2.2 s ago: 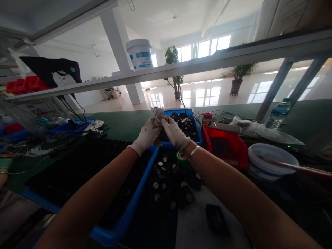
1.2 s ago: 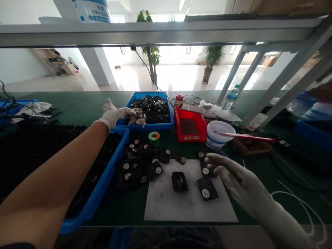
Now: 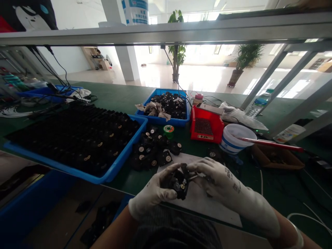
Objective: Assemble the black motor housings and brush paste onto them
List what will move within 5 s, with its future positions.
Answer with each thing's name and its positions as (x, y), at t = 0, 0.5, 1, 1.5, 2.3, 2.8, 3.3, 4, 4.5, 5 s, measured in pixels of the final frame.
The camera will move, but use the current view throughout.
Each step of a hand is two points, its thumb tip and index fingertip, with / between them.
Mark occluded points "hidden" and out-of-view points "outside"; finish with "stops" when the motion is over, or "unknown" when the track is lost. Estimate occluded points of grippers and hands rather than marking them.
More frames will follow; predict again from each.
black square motor housing: (176, 183) (177, 202) (185, 212) (186, 213) (178, 193) (173, 195) (173, 206) (173, 212) stops
black cover plate with silver motor: (194, 173) (182, 198) (188, 208) (188, 211) (179, 191) (176, 192) (177, 204) (178, 213) stops
left hand: (178, 194)/(181, 166) (179, 218)/(187, 181) (180, 230)/(190, 185) (180, 220)/(190, 195) (179, 197)/(176, 185) (175, 196)/(180, 191) (178, 210)/(177, 188) (177, 219)/(180, 197) stops
right hand: (197, 174)/(187, 169) (197, 203)/(182, 198) (198, 201)/(191, 186) (192, 216)/(186, 200) (252, 159)/(259, 156) unknown

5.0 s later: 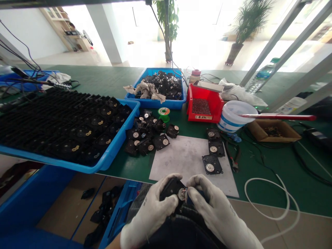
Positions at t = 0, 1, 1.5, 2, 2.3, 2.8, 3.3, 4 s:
black cover plate with silver motor: (179, 193) (178, 195) (179, 196) (180, 195) (181, 194) (183, 197) (184, 198) (184, 200)
blue tester with white cable: (194, 196) (193, 197) (194, 198) (197, 197) (217, 203) (206, 199) stops
right hand: (189, 187)/(188, 192) (188, 190)/(187, 194) (190, 191)/(188, 195) (193, 188)/(192, 193) (207, 179)/(201, 195) (199, 186)/(204, 205) (198, 188)/(202, 203) (197, 188)/(202, 206)

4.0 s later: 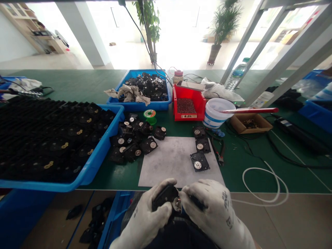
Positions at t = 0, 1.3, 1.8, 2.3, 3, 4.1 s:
black square motor housing: (167, 201) (167, 201) hidden hidden (174, 192) (173, 199)
black cover plate with silver motor: (174, 203) (174, 205) hidden hidden (182, 195) (176, 199)
blue tester with white cable: (193, 201) (193, 203) (195, 202) (197, 199) (201, 193) hidden
right hand: (184, 189)/(190, 206) (186, 193)/(192, 206) (187, 192)/(195, 206) (190, 190)/(195, 203) (194, 184)/(200, 197) (171, 206)/(189, 201)

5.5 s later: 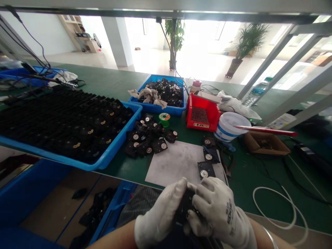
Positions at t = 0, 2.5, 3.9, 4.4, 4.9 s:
black square motor housing: (184, 204) hidden (155, 174) (154, 175) (160, 185)
black cover plate with silver motor: (190, 202) (178, 122) stops
black cover plate with silver motor: hidden hidden (182, 163) (180, 161) (163, 182)
left hand: (196, 194)/(202, 197) (155, 147)/(163, 139) (151, 186)/(157, 159) (145, 184)/(155, 160) (153, 194)/(167, 168)
right hand: (190, 206)/(194, 211) (178, 103)/(179, 99) (181, 164)/(184, 165) (178, 164)/(177, 162) (180, 191)/(164, 182)

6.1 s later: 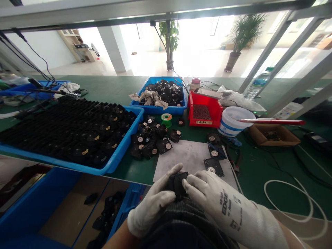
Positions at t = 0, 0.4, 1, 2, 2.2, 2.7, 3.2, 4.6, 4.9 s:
black square motor housing: (178, 186) (179, 185) (174, 177) (183, 194) (186, 197) (187, 188) (183, 185) (184, 195) (184, 187)
black cover plate with silver motor: (181, 184) (182, 183) (180, 178) (186, 191) (189, 195) (190, 187) (187, 185) (189, 196) (189, 186)
blue tester with white cable: hidden hidden hidden hidden hidden hidden (237, 144) (207, 197) (209, 191)
left hand: (174, 194)/(180, 168) (175, 194)/(181, 167) (165, 182)/(174, 161) (179, 198)/(183, 182) (181, 198)/(183, 182) (192, 191)/(182, 172) (185, 187)/(183, 171) (194, 201)/(189, 183) (189, 196)/(183, 169)
right hand: (204, 191)/(184, 190) (204, 193)/(186, 192) (193, 184)/(191, 167) (188, 200)/(183, 192) (190, 203)/(184, 195) (215, 146)/(216, 147) (233, 146)/(226, 142) (198, 192)/(197, 197) (198, 197)/(201, 173)

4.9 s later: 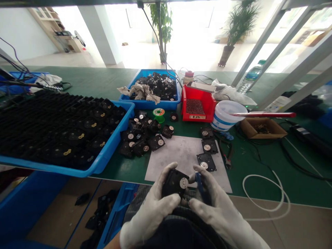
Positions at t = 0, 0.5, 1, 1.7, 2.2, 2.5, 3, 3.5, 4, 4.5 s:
black square motor housing: (175, 185) (176, 186) (174, 188) (175, 182) (179, 177) (178, 180) (179, 184) (181, 187) (184, 189) (181, 180)
black cover plate with silver motor: (181, 183) (181, 188) (178, 185) (179, 179) (182, 173) (181, 176) (182, 180) (185, 182) (188, 185) (181, 186)
blue tester with white cable: (201, 187) (208, 180) (195, 180) (193, 178) (194, 172) (197, 176) (196, 181) (198, 182) (201, 185) (204, 179)
left hand: (181, 194)/(175, 166) (172, 196)/(175, 173) (173, 193)/(184, 179) (174, 186)/(181, 176) (177, 181)/(178, 166) (179, 191)/(183, 170) (176, 196)/(183, 175) (177, 201)/(188, 177) (182, 204)/(193, 180) (174, 181)/(179, 164)
right hand: (189, 194)/(194, 168) (201, 182)/(199, 170) (180, 187)/(182, 163) (184, 182)/(183, 166) (183, 172)/(183, 159) (186, 178)/(187, 161) (185, 187)/(187, 166) (186, 191)/(186, 166) (189, 191)/(186, 168) (193, 181)/(191, 163)

